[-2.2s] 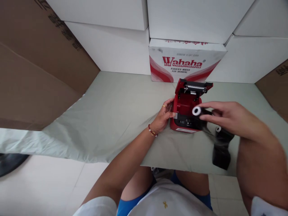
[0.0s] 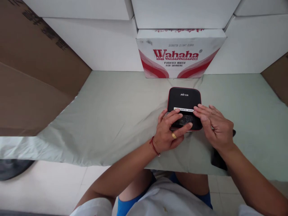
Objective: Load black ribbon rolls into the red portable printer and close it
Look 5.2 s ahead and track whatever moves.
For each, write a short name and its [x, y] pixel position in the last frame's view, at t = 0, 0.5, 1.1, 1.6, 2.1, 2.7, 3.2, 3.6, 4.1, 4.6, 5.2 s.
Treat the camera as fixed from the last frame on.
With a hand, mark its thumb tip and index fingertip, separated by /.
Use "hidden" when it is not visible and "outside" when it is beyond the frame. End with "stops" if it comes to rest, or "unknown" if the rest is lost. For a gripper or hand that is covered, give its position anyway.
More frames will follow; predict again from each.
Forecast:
black ribbon roll with white core: [181, 109] [181, 109] [181, 109] [181, 109] [181, 108] [213, 143] [202, 145] stops
black ribbon roll with white core: [219, 155] [219, 155] [219, 155] [219, 155] [219, 155] [221, 142] [222, 137] [204, 121] [183, 103] [180, 107] [180, 107]
left hand: [182, 134]/[190, 126] [166, 116]/[171, 103] [170, 115]/[158, 90] [170, 115]/[165, 93] [171, 114]/[168, 97] [165, 105]/[165, 100] [164, 112]/[160, 113] [163, 114]/[162, 114] [164, 113]/[162, 114] [160, 112]/[164, 115] [179, 131]/[184, 128]
right hand: [201, 118]/[191, 114] [201, 118]/[191, 113] [194, 132]/[184, 127] [190, 105]/[184, 105] [185, 107]/[184, 104] [217, 141]/[210, 134] [224, 132]/[221, 126] unknown

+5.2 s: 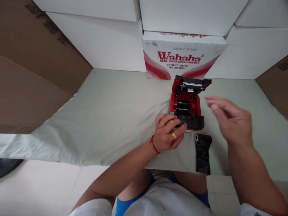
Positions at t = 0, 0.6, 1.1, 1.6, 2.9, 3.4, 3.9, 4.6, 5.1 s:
black ribbon roll with white core: [183, 107] hidden hidden hidden [182, 108] [182, 102] [191, 111] [219, 149] [219, 149]
left hand: [182, 131]/[187, 128] [182, 132]/[189, 128] [166, 113]/[174, 101] [172, 113]/[160, 90] [173, 114]/[172, 98] [171, 107]/[171, 99] [171, 106]/[170, 101] [171, 107]/[169, 102] [171, 107]/[169, 103]
right hand: [211, 106]/[205, 102] [207, 109]/[195, 105] [201, 116]/[192, 111] [199, 134]/[187, 126] [191, 105]/[185, 103] [186, 105]/[183, 99] [192, 106]/[191, 102] [212, 140]/[206, 134] unknown

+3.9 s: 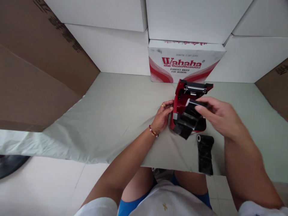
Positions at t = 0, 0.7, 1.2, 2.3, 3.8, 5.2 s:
black ribbon roll with white core: [205, 145] [206, 144] hidden [186, 109] stops
black ribbon roll with white core: [194, 110] [219, 138] stops
left hand: [174, 107]/[173, 102] [174, 108]/[172, 104] [174, 108]/[172, 104] [187, 135]/[197, 130] [191, 135]/[201, 129] [176, 116]/[168, 94]
right hand: [195, 107]/[194, 103] [214, 140]/[208, 134] unknown

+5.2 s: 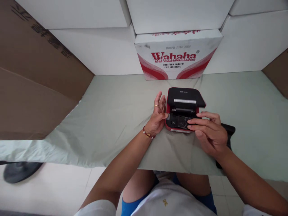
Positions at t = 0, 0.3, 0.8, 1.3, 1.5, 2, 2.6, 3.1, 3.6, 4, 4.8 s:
black ribbon roll with white core: [181, 107] [181, 107] [181, 106] [183, 106] [182, 106] [181, 101] [205, 122] [203, 138] stops
black ribbon roll with white core: [228, 133] [228, 133] [228, 133] [228, 133] [228, 133] [228, 133] [228, 133] [224, 133] [195, 113] [182, 104] [180, 107]
left hand: [169, 115]/[161, 92] [166, 110]/[166, 96] [163, 108]/[160, 106] [163, 112]/[158, 114] [164, 113]/[159, 113] [164, 113]/[159, 113] [163, 114]/[160, 113] [163, 114]/[160, 113] [163, 114]/[160, 113] [163, 114]/[160, 113] [179, 133]/[186, 129]
right hand: [196, 130]/[188, 129] [197, 114]/[190, 119] [186, 107]/[183, 105] [186, 105]/[183, 100] [186, 104]/[182, 99] [183, 102]/[181, 94] [208, 116]/[205, 110] [226, 133]/[222, 126] [198, 112]/[196, 103] [186, 103]/[182, 97] [191, 125]/[182, 121]

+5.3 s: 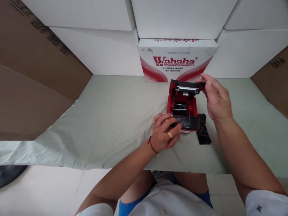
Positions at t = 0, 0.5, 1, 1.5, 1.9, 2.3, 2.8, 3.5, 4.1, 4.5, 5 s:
black ribbon roll with white core: [180, 109] hidden hidden hidden hidden hidden [179, 108] [177, 107] [177, 104] [222, 116] [226, 130]
left hand: [178, 130]/[183, 128] [178, 130]/[183, 127] [176, 129]/[176, 117] [167, 112]/[163, 96] [168, 117]/[166, 93] [168, 117]/[160, 92] [166, 116]/[166, 98] stops
right hand: [209, 82]/[200, 75] [196, 118]/[186, 115] [196, 118]/[187, 114] [194, 129]/[185, 124] [192, 130]/[184, 125] [191, 129]/[184, 124] [184, 105]/[181, 109] [181, 107]/[178, 102] [181, 104]/[178, 99] [223, 113]/[219, 107] [201, 119]/[195, 114]

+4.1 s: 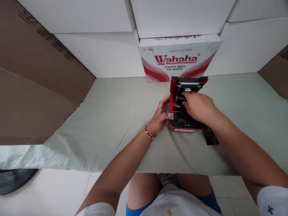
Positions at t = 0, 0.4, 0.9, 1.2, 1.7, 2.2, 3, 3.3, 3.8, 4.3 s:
black ribbon roll with white core: [211, 136] [211, 136] [209, 121] [233, 121] [186, 107] [182, 107] hidden hidden hidden hidden
black ribbon roll with white core: [181, 103] [233, 112] [238, 128] stops
left hand: [172, 115]/[170, 97] [171, 114]/[170, 98] [171, 114]/[170, 98] [171, 114]/[170, 98] [178, 132]/[175, 110] [186, 130]/[191, 122] [189, 131]/[197, 125] [189, 131]/[196, 125] [175, 123]/[173, 107] [170, 113]/[162, 93]
right hand: [185, 102]/[182, 97] [232, 110]/[226, 104] [207, 117]/[200, 113] [240, 124]/[237, 112] [187, 105]/[183, 100] [194, 90]/[188, 91] [203, 110]/[193, 108] [200, 114]/[192, 112] [199, 123]/[190, 116] [200, 130]/[190, 128]

